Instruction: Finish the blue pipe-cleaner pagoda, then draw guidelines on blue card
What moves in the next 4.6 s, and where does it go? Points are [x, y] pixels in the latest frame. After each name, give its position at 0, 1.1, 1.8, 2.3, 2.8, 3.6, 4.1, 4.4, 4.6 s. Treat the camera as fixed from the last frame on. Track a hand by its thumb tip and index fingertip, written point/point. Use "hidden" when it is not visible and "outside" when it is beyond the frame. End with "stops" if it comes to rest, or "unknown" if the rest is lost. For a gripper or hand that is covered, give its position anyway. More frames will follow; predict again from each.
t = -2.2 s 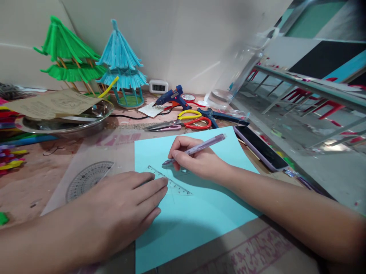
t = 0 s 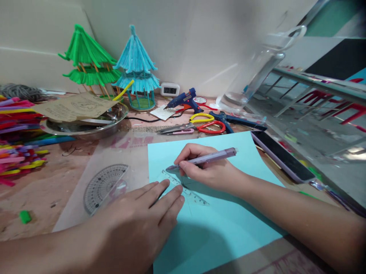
purple pen: [201, 160] [201, 159] [202, 156] [207, 147] [206, 151] [200, 160] stops
right hand: [179, 165]/[180, 167] [180, 164]/[180, 167] [180, 161]/[181, 164] [186, 149]/[186, 153] [185, 155]/[185, 157] [177, 166]/[177, 169] stops

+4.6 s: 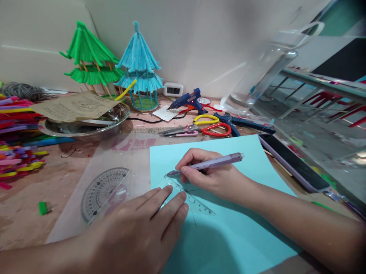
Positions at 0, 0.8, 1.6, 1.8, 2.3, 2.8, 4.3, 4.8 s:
purple pen: [204, 165] [205, 165] [205, 165] [207, 165] [211, 164] [218, 165] [224, 164] [226, 167]
right hand: [180, 169]/[180, 173] [179, 169]/[180, 173] [180, 169]/[180, 172] [181, 170]/[184, 174] [190, 172]/[190, 177] [197, 176]/[200, 182] [209, 181]/[213, 188] [207, 175]/[204, 186]

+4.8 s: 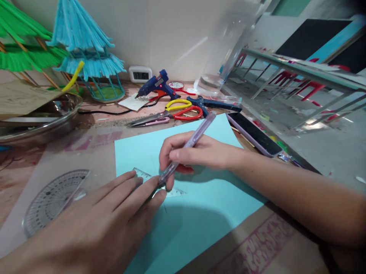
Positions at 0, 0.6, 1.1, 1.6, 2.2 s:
purple pen: [186, 148] [191, 135] [190, 137] [189, 138] [186, 138]
left hand: [140, 217]/[163, 198] [126, 223]/[160, 203] [141, 223]/[159, 200] [139, 227]/[157, 203] [139, 215]/[157, 201]
right hand: [166, 160]/[166, 172] [173, 134]/[168, 153] [171, 137]/[168, 153] [170, 138]/[167, 156] [169, 138]/[167, 157]

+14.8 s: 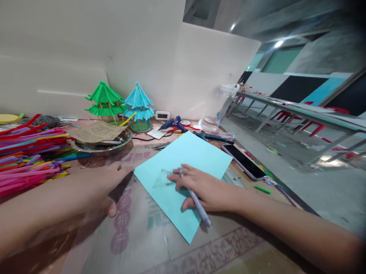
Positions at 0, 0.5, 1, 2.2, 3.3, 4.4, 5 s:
purple pen: [195, 199] [203, 177] [199, 191] [194, 192] [197, 216] [187, 206] [188, 201]
clear triangular set square: [165, 180] [192, 158] [197, 171] stops
clear semicircular protractor: hidden hidden [130, 165] [134, 153] [165, 195] [158, 192] [159, 190]
light blue card sheet: [183, 179] [180, 183] [174, 200] [180, 196] [176, 199] [176, 200] [176, 197]
right hand: [180, 212]/[176, 194] [193, 176]/[192, 168] [189, 190]/[200, 181] [179, 204]/[177, 188] [180, 234]/[177, 199] [174, 208]/[173, 202] [177, 196]/[179, 193]

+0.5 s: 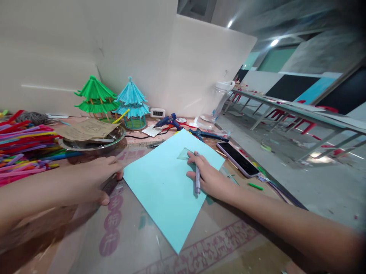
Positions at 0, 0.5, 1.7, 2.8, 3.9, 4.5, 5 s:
purple pen: [197, 175] [193, 188] [188, 190] [190, 214] [180, 205] [182, 199] [185, 202]
clear triangular set square: [186, 156] [191, 169] [189, 167] stops
clear semicircular protractor: hidden [123, 163] [126, 151] [158, 194] [151, 190] stops
light blue card sheet: [174, 181] [168, 198] [173, 195] [170, 198] [170, 198] [170, 195] [170, 194]
right hand: [188, 174]/[187, 166] [183, 188]/[194, 179] [173, 202]/[171, 186] [173, 233]/[171, 198] [167, 207]/[166, 200] [170, 195]/[172, 192] [173, 197]/[173, 194]

